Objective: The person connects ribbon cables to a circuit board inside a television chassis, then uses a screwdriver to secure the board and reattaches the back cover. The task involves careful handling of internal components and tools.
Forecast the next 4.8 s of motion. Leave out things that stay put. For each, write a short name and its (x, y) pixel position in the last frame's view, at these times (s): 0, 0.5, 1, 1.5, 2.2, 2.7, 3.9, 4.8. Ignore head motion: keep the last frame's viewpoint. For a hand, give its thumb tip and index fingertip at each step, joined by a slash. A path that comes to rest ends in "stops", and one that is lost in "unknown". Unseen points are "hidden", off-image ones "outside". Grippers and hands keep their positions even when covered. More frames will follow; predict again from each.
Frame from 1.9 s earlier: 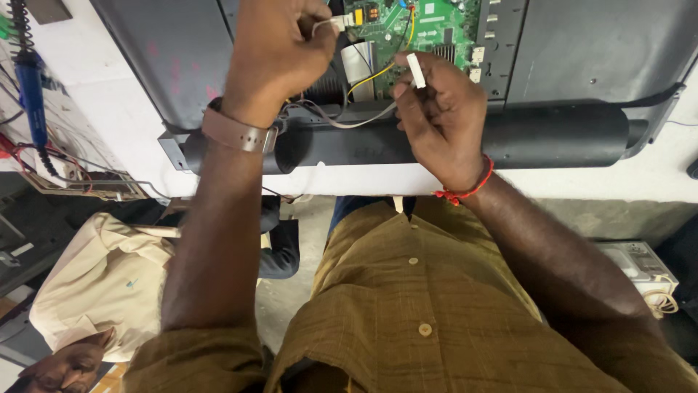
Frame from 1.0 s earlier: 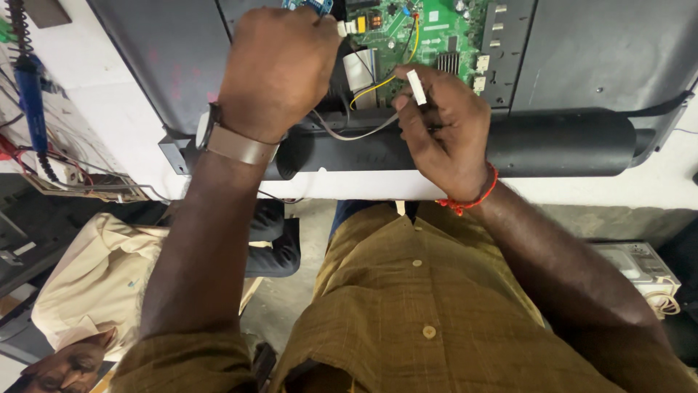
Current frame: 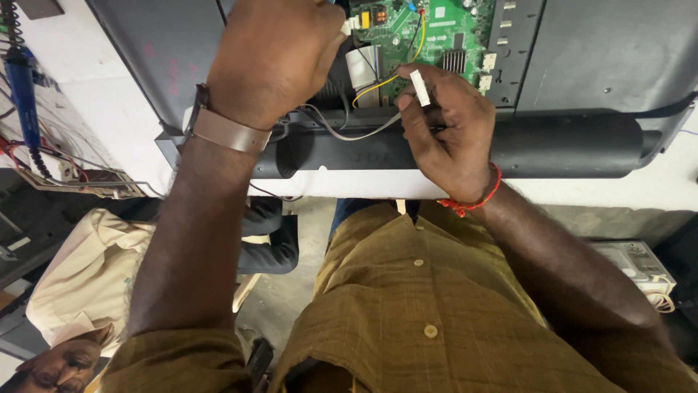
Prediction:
grey ribbon cable with white connector: (357, 138) (356, 139) (353, 139) (359, 137) (360, 137) (402, 112) (298, 92) (314, 70)
left hand: (336, 36)/(320, 40) (330, 33)/(317, 40) (317, 37)/(323, 32) (337, 35)/(321, 34) (335, 24)/(329, 48) (361, 120)/(315, 70) (313, 144)/(299, 113) (345, 106)/(347, 96)
right hand: (409, 96)/(406, 71) (405, 99)/(403, 71) (401, 95)/(401, 76) (410, 93)/(411, 65) (404, 94)/(403, 68) (427, 92)/(438, 61) (364, 109)/(369, 133) (356, 124)/(351, 106)

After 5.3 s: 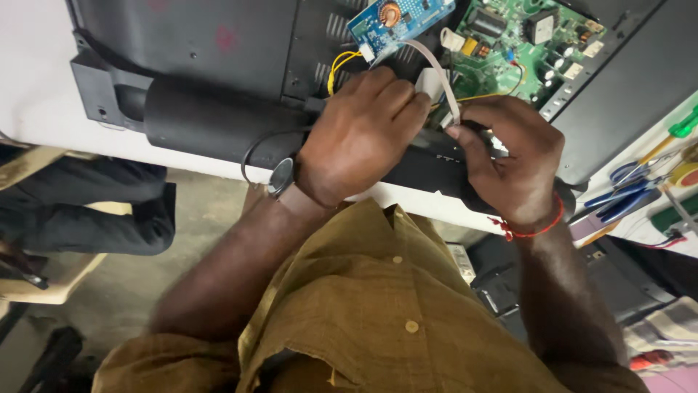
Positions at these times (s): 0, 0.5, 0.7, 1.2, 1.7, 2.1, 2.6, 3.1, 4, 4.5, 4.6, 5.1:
grey ribbon cable with white connector: (436, 68) (449, 60) (439, 67) (400, 120) (400, 126) (404, 115) (401, 109) (402, 112) (421, 94) (422, 86) (423, 81) (429, 62)
left hand: (414, 122)/(424, 101) (413, 125)/(412, 113) (410, 121)/(416, 95) (400, 118)/(401, 109) (398, 133)/(407, 99) (401, 147)/(415, 117) (404, 149)/(414, 120) (398, 141)/(406, 117) (402, 134)/(409, 110) (402, 133)/(410, 109) (400, 129)/(409, 109) (406, 115)/(407, 112)
right hand: (455, 125)/(463, 118) (463, 126)/(457, 116) (469, 129)/(452, 122) (463, 139)/(449, 121) (469, 137)/(449, 128) (454, 128)/(448, 118) (457, 127)/(448, 115) (461, 124)/(450, 112) (466, 133)/(450, 100) (465, 114)/(439, 102) (466, 124)/(437, 102) (471, 99)/(448, 90)

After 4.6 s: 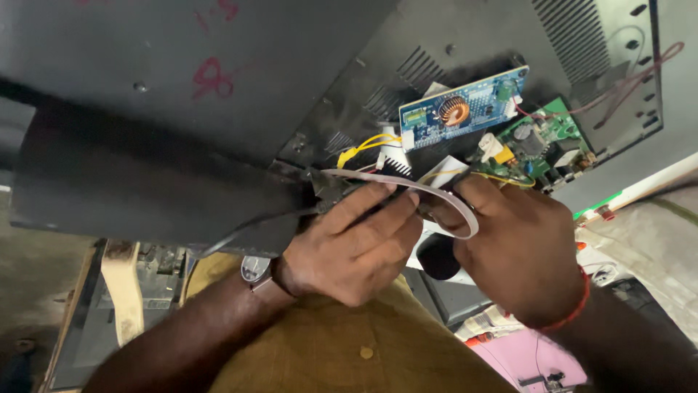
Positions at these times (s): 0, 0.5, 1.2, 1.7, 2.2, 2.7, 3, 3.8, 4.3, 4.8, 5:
grey ribbon cable with white connector: (431, 190) (442, 170) (447, 164) (455, 137) (444, 191) (444, 191) (442, 176) (437, 138) (407, 110) (434, 90) (430, 70)
left hand: (394, 238)/(412, 222) (405, 225)/(408, 225) (412, 225)/(423, 217) (408, 216)/(425, 218) (434, 233)/(486, 230) (424, 159)/(446, 141) (440, 177)/(473, 171) (447, 205)/(491, 199) (448, 196)/(480, 162) (470, 193)/(506, 151) (468, 172)/(519, 148)
right hand: (457, 235)/(434, 208) (469, 214)/(447, 197) (456, 210)/(448, 209) (465, 204)/(462, 203) (467, 264)/(480, 265) (461, 266)/(474, 265) (493, 254)/(522, 254) (463, 199)/(466, 199) (462, 193)/(467, 195) (466, 193)/(476, 194) (468, 192)/(474, 192)

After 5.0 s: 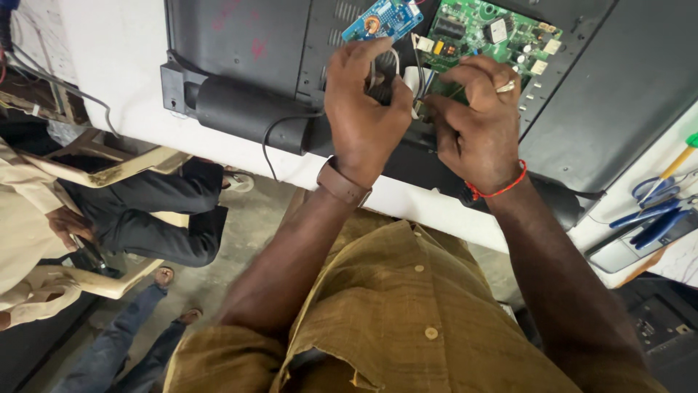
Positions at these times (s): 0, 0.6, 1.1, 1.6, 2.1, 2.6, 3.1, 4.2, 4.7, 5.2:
grey ribbon cable with white connector: (396, 61) (396, 58) (395, 58) (387, 72) stops
black power cord: (269, 127) (269, 127) (269, 127) (269, 127) (269, 127) (273, 175) (324, 169) (313, 209) stops
left hand: (397, 80)/(385, 41) (392, 69)/(382, 61) (401, 75)/(390, 60) (409, 142)/(395, 90) (372, 191)/(349, 153) (279, 182)/(246, 168) (331, 191)/(331, 186) (135, 223)/(146, 233) outside outside
right hand: (438, 114)/(431, 105) (438, 112)/(432, 108) (433, 116)/(428, 100) (419, 126)/(417, 103) (398, 153)/(398, 122) (393, 164)/(393, 128) (423, 166)/(429, 126) (447, 201)/(454, 174) (470, 207)/(485, 185) (452, 282)/(472, 271)

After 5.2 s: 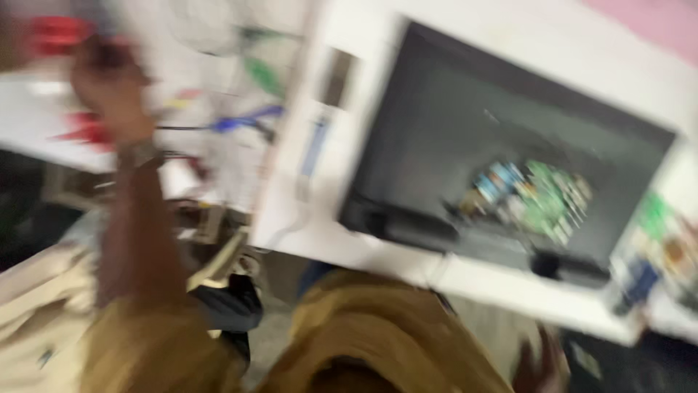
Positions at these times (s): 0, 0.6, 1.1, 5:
black plastic port bracket: (109, 33) (565, 215) (579, 185) (600, 158)
left hand: (94, 38)/(97, 45) (556, 257)/(556, 236) (559, 238)/(559, 213) (562, 151)/(613, 113)
right hand: (528, 326)/(544, 315) (550, 240)/(547, 238) (577, 201)/(590, 203) unknown

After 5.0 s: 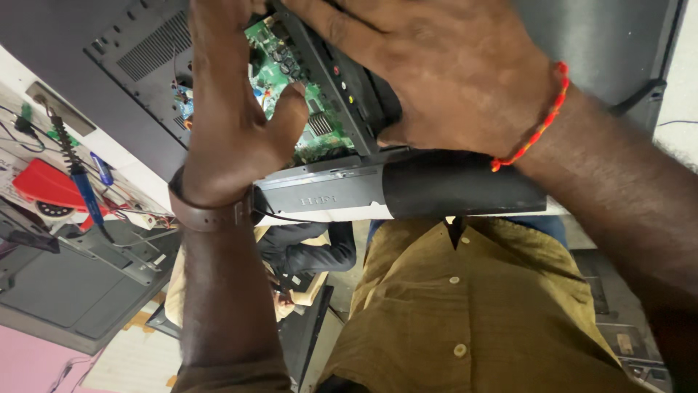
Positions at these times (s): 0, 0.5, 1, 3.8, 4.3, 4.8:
black plastic port bracket: (330, 79) (334, 81) (331, 82) (385, 75) (391, 75) (342, 70)
left hand: (291, 99)/outside (280, 85)/outside (319, 85)/outside (376, 140)/(358, 119) (374, 140)/(367, 110) (362, 120)/(364, 103)

